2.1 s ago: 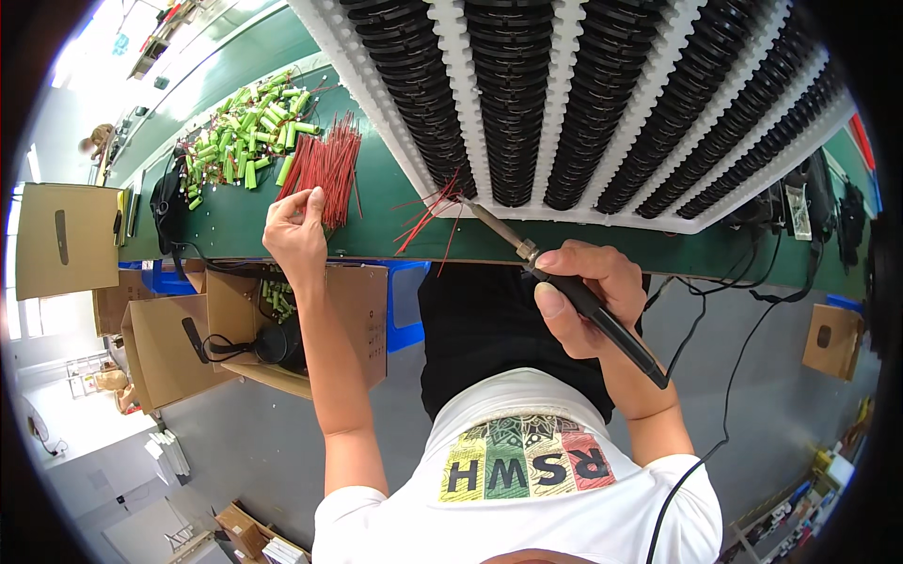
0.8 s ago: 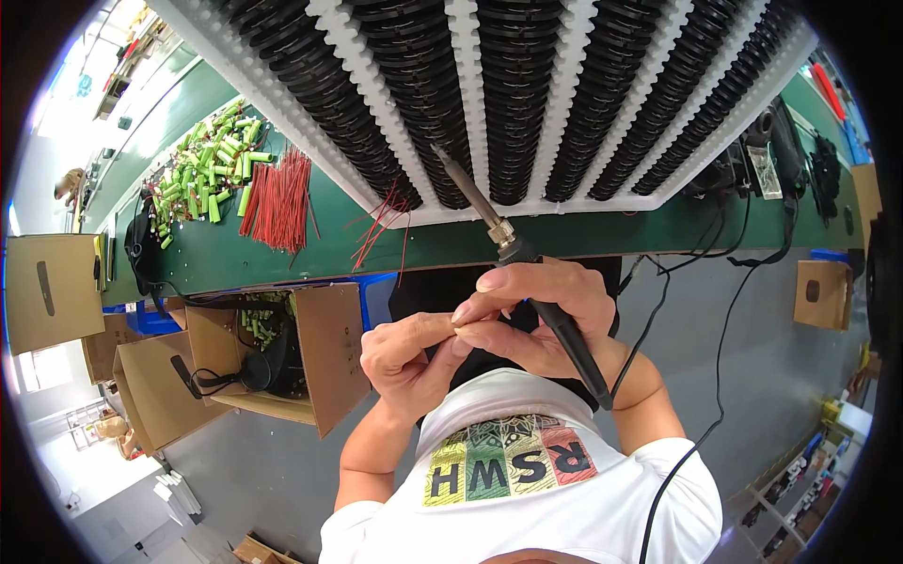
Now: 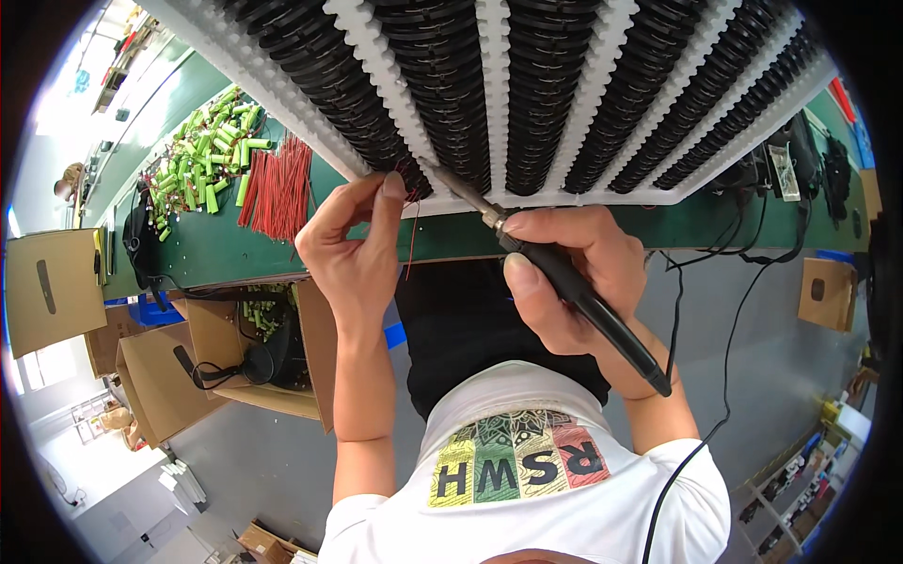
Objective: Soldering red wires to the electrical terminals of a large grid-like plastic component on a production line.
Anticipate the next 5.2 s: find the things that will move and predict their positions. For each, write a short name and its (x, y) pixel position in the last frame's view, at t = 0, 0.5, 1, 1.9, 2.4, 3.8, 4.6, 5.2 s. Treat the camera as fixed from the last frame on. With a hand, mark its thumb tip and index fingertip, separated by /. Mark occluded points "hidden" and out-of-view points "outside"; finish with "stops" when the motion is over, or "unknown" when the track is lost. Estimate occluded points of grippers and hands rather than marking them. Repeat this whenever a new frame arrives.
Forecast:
soldering iron: (553, 268) (542, 244) (540, 239) (549, 250) (548, 245) hidden (564, 257) (554, 278)
right hand: (510, 256)/(522, 224) (485, 232)/(487, 202) (479, 225)/(481, 195) (494, 241)/(503, 212) (490, 234)/(498, 208) unknown

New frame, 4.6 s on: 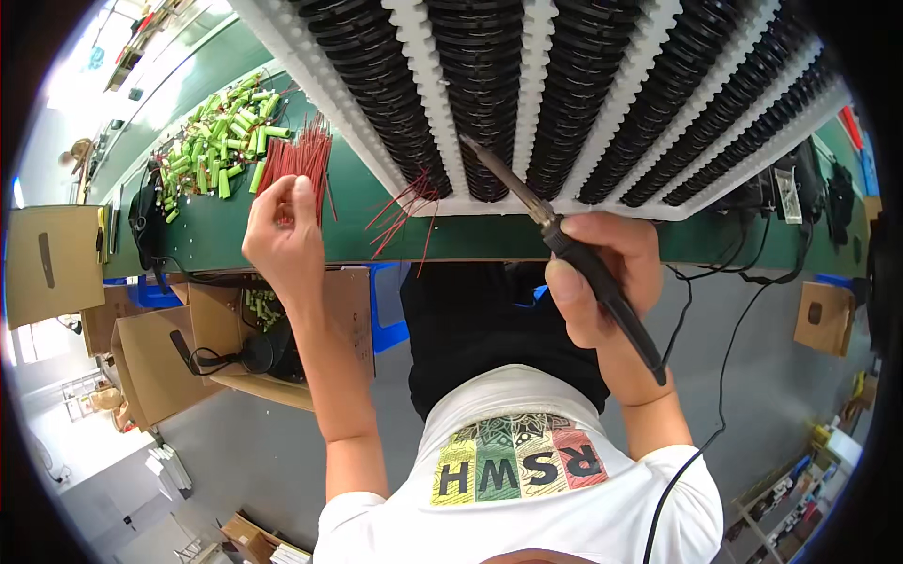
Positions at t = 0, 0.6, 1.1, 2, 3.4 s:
soldering iron: (581, 262) (572, 281) (568, 278) (569, 289) (520, 257)
thin red wire: hidden hidden (428, 295) (471, 325) (451, 271)
left hand: (303, 185)/(297, 183) (309, 183)/(306, 192) (419, 313)/(409, 315) (483, 332)/(470, 323) (455, 274)/(444, 269)
right hand: (544, 264)/(569, 221) (536, 286)/(557, 252) (496, 318)/(498, 279) (481, 339)/(509, 291) (463, 278)/(477, 212)

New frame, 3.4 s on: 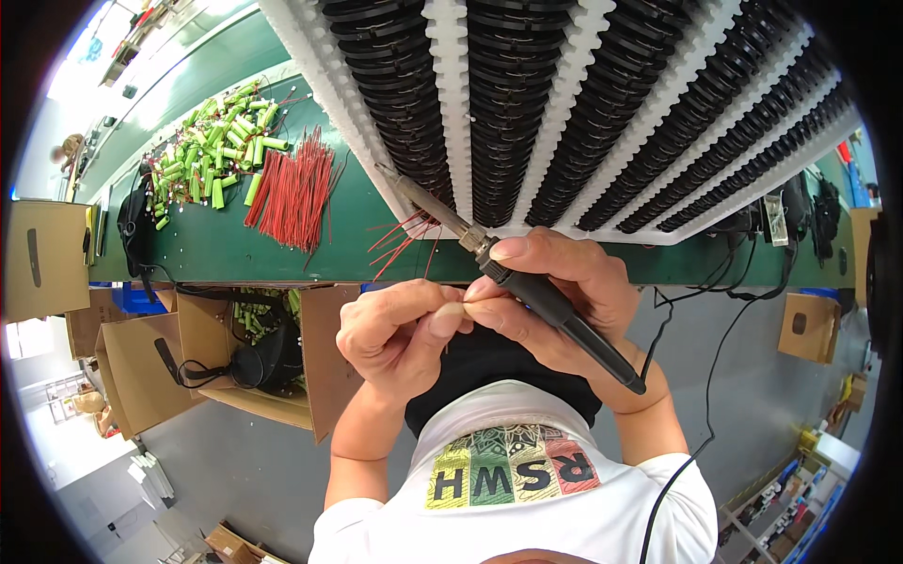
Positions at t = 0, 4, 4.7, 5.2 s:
soldering iron: (533, 290) (568, 266) stops
thin red wire: (464, 300) (427, 192) stops
left hand: (465, 302)/(455, 298) (418, 203)/(411, 197) stops
right hand: (476, 307)/(496, 248) (525, 263)/(532, 233) (519, 259)/(526, 229) (512, 256)/(518, 226)

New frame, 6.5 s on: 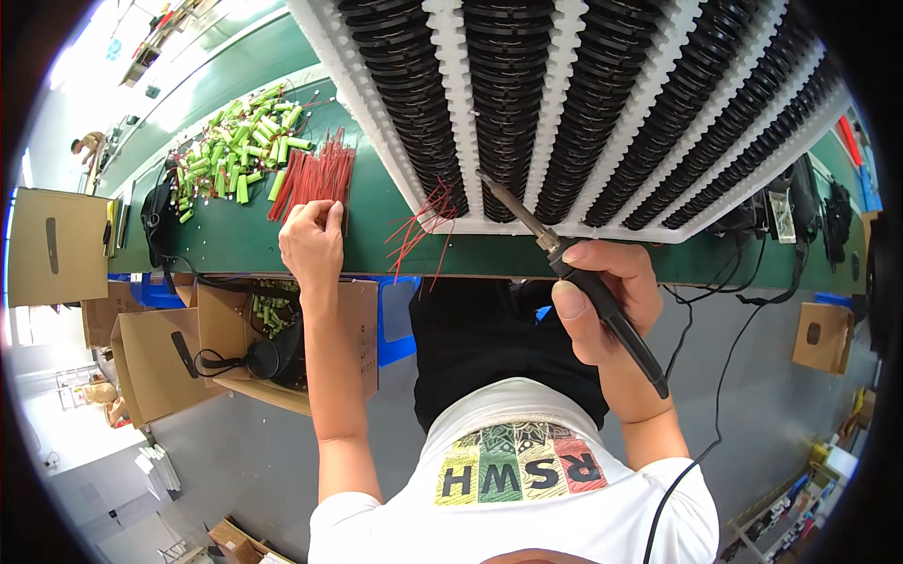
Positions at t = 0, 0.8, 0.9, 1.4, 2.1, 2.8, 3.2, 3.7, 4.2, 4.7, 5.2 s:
soldering iron: (584, 285) (577, 287) (576, 287) (578, 280) (553, 291) (574, 269) (570, 258) (565, 246) (572, 245) (579, 247) (583, 248)
thin red wire: hidden hidden hidden (337, 245) (481, 321) (429, 244) stops
left hand: (336, 207)/(329, 210) (328, 201)/(321, 198) (326, 200)/(320, 196) (351, 257)/(348, 250) (491, 333)/(483, 320) (424, 196)/(424, 200) (425, 195)/(426, 193) (426, 196)/(429, 192) (426, 196)/(429, 192) (426, 197)/(428, 193) (429, 194)/(427, 185)
right hand: (553, 293)/(572, 256) (544, 295)/(559, 260) (543, 297)/(558, 261) (532, 305)/(533, 272) (489, 336)/(505, 285) (540, 273)/(530, 236) (531, 252)/(537, 228) (519, 239)/(525, 212) (525, 238)/(527, 211) (534, 242)/(540, 212) (535, 241)/(544, 215)

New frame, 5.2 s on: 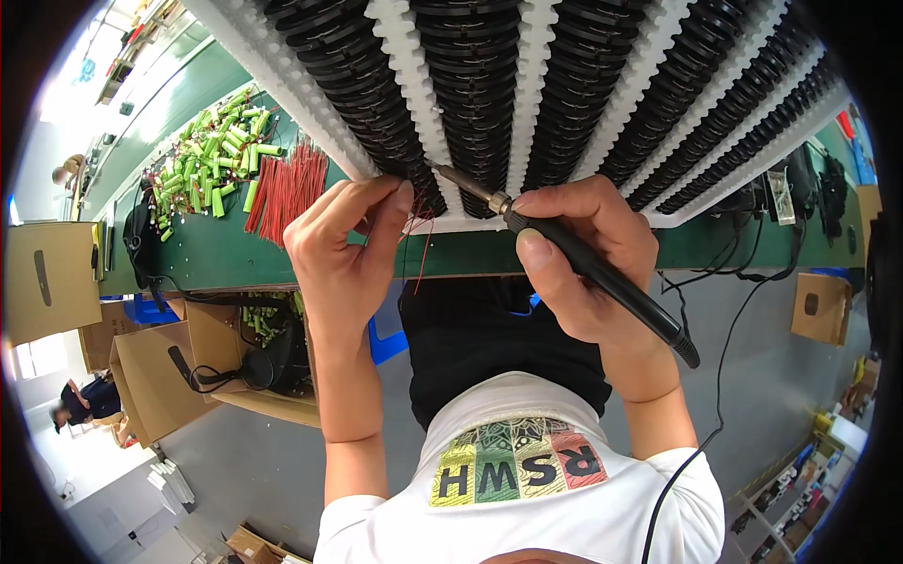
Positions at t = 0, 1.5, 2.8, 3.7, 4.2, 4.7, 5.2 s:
soldering iron: (571, 251) (570, 261) (561, 286) (571, 290) (577, 301) (579, 297) (587, 302)
thin red wire: hidden hidden hidden (309, 273) (476, 337) (484, 332) (498, 387)
left hand: (401, 198)/(398, 189) (405, 210)/(398, 199) (305, 202)/(297, 209) (324, 285)/(314, 285) (466, 338)/(457, 341) (482, 331)/(475, 326) (505, 345)/(490, 337)
right hand: (518, 245)/(526, 217) (529, 261)/(536, 225) (527, 301)/(535, 263) (509, 334)/(506, 309) (494, 355)/(510, 306) (497, 345)/(520, 304) (507, 350)/(529, 325)

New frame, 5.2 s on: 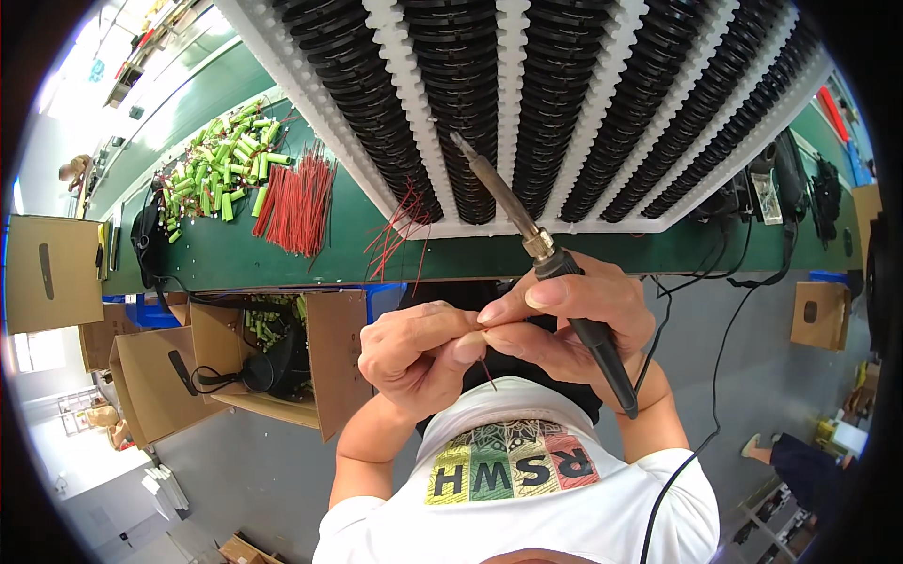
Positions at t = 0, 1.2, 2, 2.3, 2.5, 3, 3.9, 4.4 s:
soldering iron: (564, 286) (538, 239) (555, 237) stops
thin red wire: (485, 368) (405, 242) (404, 243) (405, 243) (405, 244) (405, 246) (414, 192) (416, 192)
left hand: (493, 332)/(478, 323) (403, 189)/(394, 187) (401, 189)/(395, 185) (402, 188)/(395, 186) (400, 188)/(393, 187) (394, 193)/(388, 193) (402, 198)/(399, 198) (403, 194)/(399, 196)
right hand: (493, 335)/(510, 303) (488, 228)/(491, 201) (505, 232)/(510, 203) (513, 239)/(521, 207) (513, 242)/(521, 210) (506, 244)/(514, 209) unknown

